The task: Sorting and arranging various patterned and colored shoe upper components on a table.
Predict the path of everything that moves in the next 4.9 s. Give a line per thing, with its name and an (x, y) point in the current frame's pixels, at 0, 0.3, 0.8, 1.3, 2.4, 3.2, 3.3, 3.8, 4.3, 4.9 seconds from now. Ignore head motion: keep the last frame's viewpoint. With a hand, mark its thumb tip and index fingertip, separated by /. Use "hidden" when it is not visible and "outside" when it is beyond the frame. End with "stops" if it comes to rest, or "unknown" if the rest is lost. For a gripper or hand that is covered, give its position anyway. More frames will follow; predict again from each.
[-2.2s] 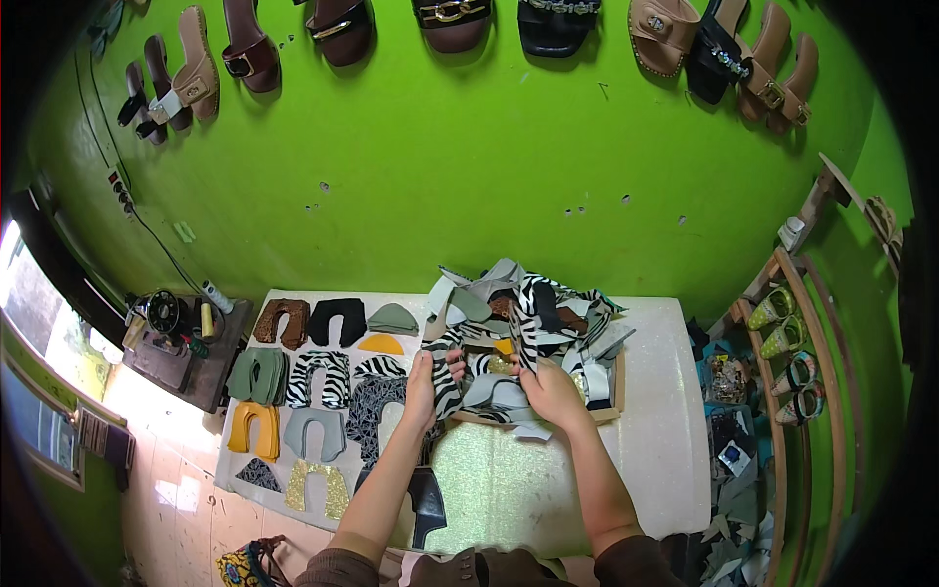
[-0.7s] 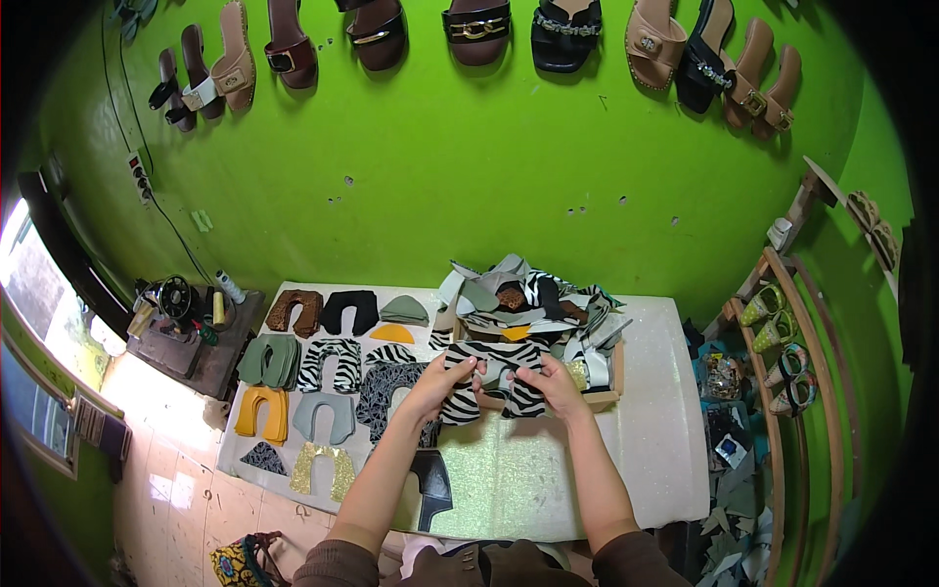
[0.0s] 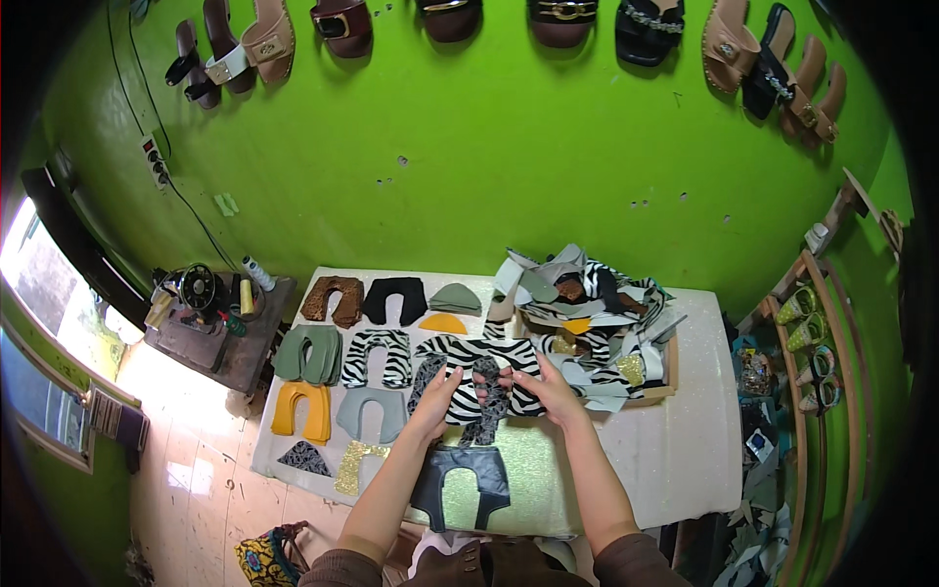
zebra-print U-shaped shoe upper: (478, 367) (446, 376) (385, 364) (380, 343) stops
left hand: (460, 369)/(470, 370) (419, 379)/(429, 379) (372, 374)/(373, 375) (365, 354)/(357, 343) (380, 365)/(366, 339) (386, 359)/(374, 337) (385, 359)/(374, 338) (387, 360)/(379, 339) (482, 398)/(475, 373) (553, 385)/(548, 366)
right hand: (518, 371)/(515, 354) (475, 379)/(471, 367) (421, 373)/(428, 365) (413, 352)/(417, 339) (399, 365)/(409, 343) (395, 365)/(398, 343) (395, 366)/(397, 344) (389, 369)/(387, 346) (492, 413)/(483, 394) (586, 397)/(580, 387)

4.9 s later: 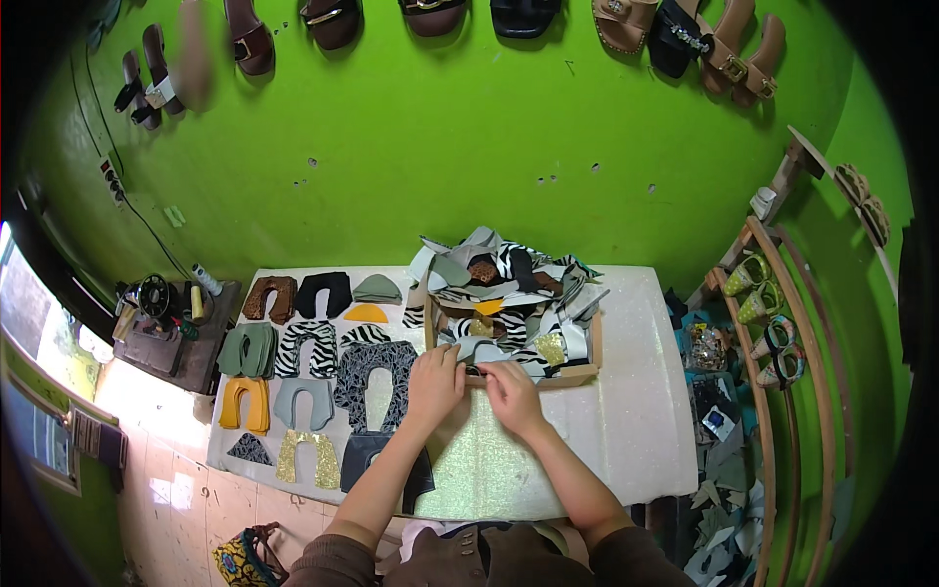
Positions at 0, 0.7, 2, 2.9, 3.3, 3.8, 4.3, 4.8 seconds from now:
grey fabric cutouts: (499, 357) (489, 365) (522, 323) (536, 322) (538, 329) (549, 321) stops
left hand: (462, 366)/(457, 347) (473, 390)/(471, 371) (472, 349)/(469, 345) (456, 334)/(456, 329) (467, 339)/(466, 333) (447, 342)/(430, 317) (457, 351)/(444, 321) (449, 330)/(431, 305)
right hand: (492, 377)/(486, 366) (511, 392)/(505, 378) (538, 305)/(543, 300) (549, 327)/(542, 318) (518, 348)/(524, 332) (523, 353)/(524, 336) (534, 358)/(536, 347) (539, 335)/(538, 322)

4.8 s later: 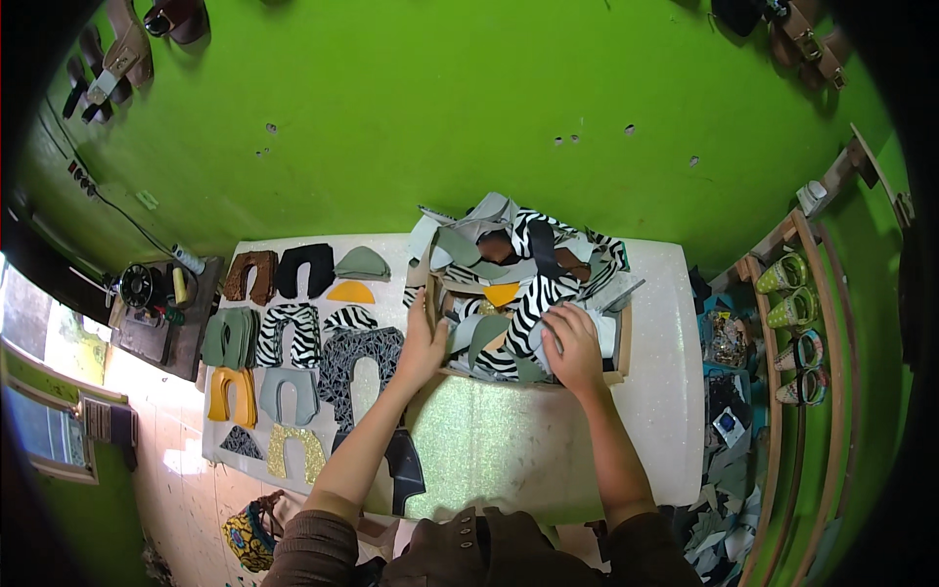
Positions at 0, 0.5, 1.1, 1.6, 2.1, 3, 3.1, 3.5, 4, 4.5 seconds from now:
zebra-print U-shaped shoe upper: hidden hidden hidden hidden hidden hidden (544, 345) (554, 323) (540, 295) (546, 312)
bunch of mixed fabric cutouts: (500, 242) (493, 240) (488, 243) (509, 222) (522, 338) (524, 342) (521, 337) (521, 348) stops
left hand: (441, 320)/(420, 290) (458, 262)/(441, 212) (453, 261)/(452, 257) (471, 242)/(482, 220) (491, 359)/(501, 330) (488, 348)/(489, 325) (481, 341)/(482, 317) (497, 347)/(496, 322) (524, 334)/(515, 305) (535, 335)/(537, 314)
right hand: (547, 332)/(547, 316) (506, 262)/(493, 205) (505, 251)/(496, 239) (537, 250)/(534, 236) (543, 368)/(539, 343) (566, 357)/(562, 353) (571, 342)/(568, 340) (587, 302)/(586, 298) (580, 275)/(577, 271) (533, 314)/(548, 289)

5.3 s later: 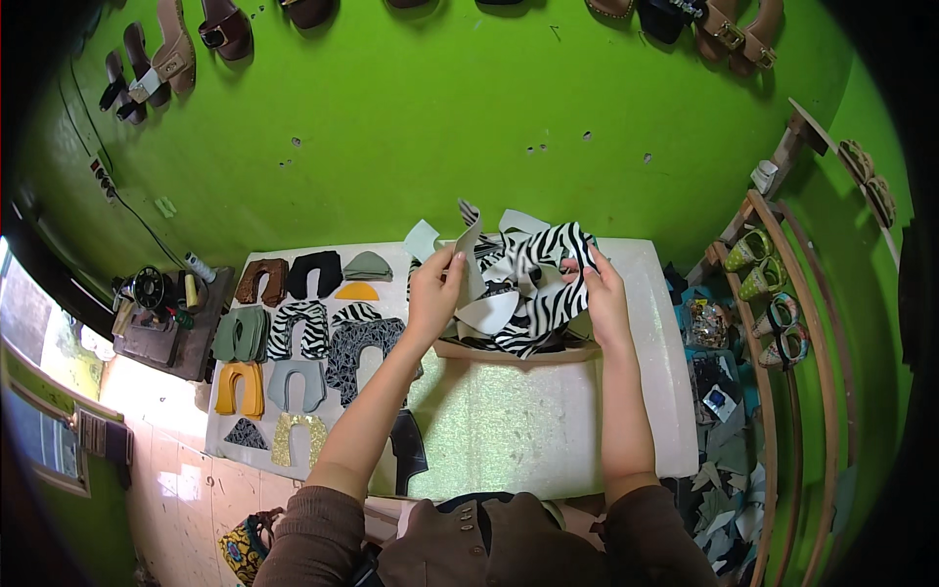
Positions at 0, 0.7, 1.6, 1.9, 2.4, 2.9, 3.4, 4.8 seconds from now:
zebra-print U-shaped shoe upper: (549, 279) (489, 277) (476, 339) (469, 351) (439, 360) (359, 374) (304, 341) (298, 320)
left hand: (460, 255)/(460, 248) (499, 321)/(501, 304) (446, 336)/(451, 327) (448, 348)/(452, 341) (427, 353)/(430, 354) (344, 378)/(349, 369) (292, 350)/(289, 341) (297, 348)/(297, 334)
right hand: (587, 265)/(579, 242) (504, 287)/(499, 271) (502, 337)/(490, 319) (502, 330)/(489, 314) (467, 348)/(471, 327) (392, 366)/(390, 359) (332, 354)/(332, 344) (324, 350)/(321, 336)

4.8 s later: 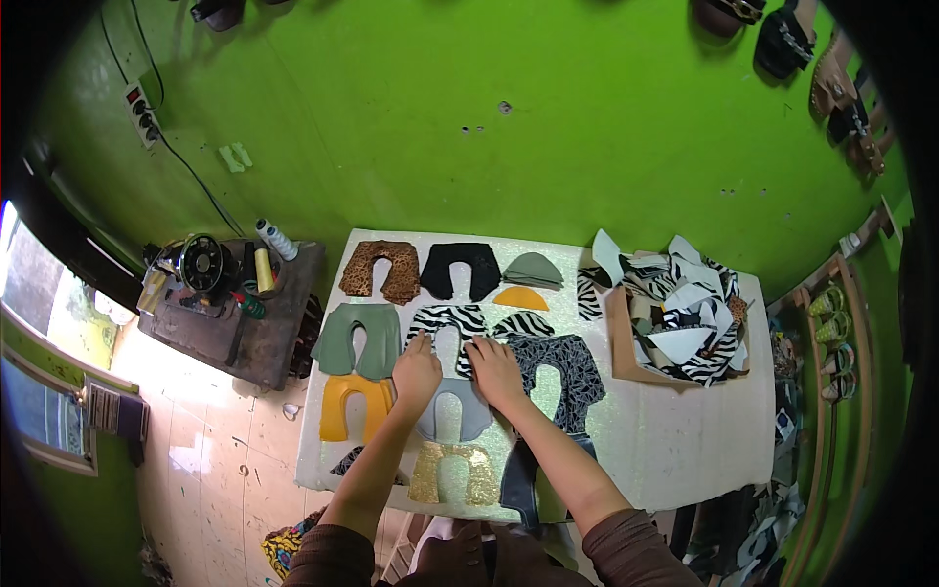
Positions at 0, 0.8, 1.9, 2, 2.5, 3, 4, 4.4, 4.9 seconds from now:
zebra-print U-shaped shoe upper: hidden hidden hidden (677, 362) (700, 325) (710, 324) (661, 340) (670, 341) (678, 327)
left hand: (432, 358)/(427, 340) (576, 408)/(601, 382) (658, 372)/(675, 349) (661, 372)/(675, 350) (669, 347)/(670, 326) (711, 339)/(708, 306) (655, 317)/(656, 316) (671, 323)/(671, 319) (670, 327)/(664, 322)
right hand: (475, 364)/(470, 348) (609, 403)/(605, 386) (688, 377)/(684, 360) (692, 372)/(686, 363) (730, 323)/(727, 319) (727, 320)/(725, 316) (680, 346)/(680, 313) (672, 347)/(681, 321) (704, 328)/(705, 317)

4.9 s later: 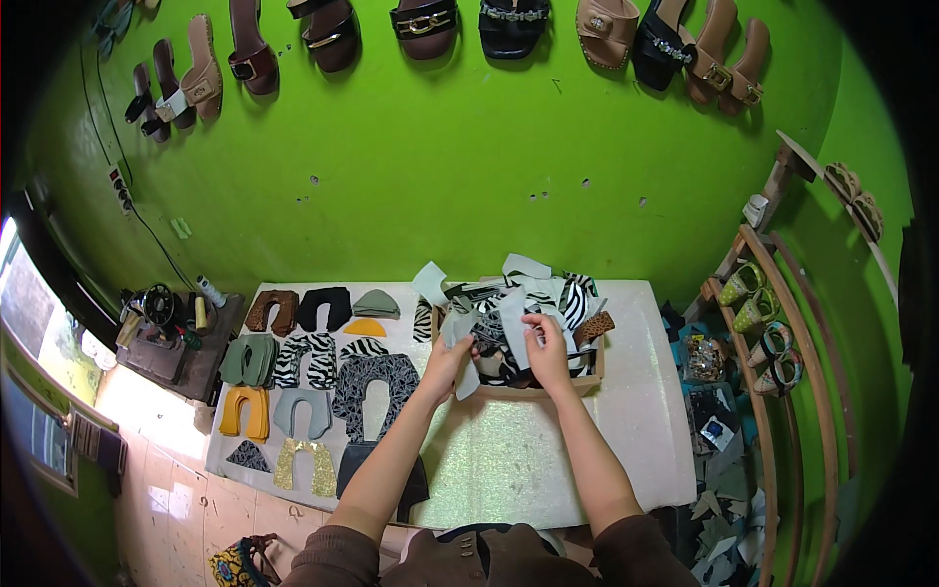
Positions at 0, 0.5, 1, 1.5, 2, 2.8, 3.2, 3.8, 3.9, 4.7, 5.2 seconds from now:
zebra-print U-shaped shoe upper: (487, 335) (477, 320) (500, 309) (491, 332) (487, 348) (453, 363) (385, 383) (333, 389) (327, 388) (320, 365) (326, 358)
left hand: (472, 334)/(472, 332) (464, 329)/(484, 324) (457, 325)/(463, 318) (449, 336)/(465, 337) (455, 384)/(465, 351) (430, 385)/(441, 371) (355, 375)/(381, 391) (327, 393)/(340, 397) (323, 388)/(331, 388) (300, 359)/(305, 361) (306, 354)/(308, 351)
right hand: (526, 334)/(523, 322) (483, 346)/(489, 339) (524, 316)/(519, 304) (524, 333)/(515, 323) (520, 351)/(511, 334) (472, 366)/(486, 331) (405, 390)/(417, 345) (351, 393)/(346, 371) (345, 392)/(341, 371) (337, 365)/(339, 361) (341, 352)/(349, 347)

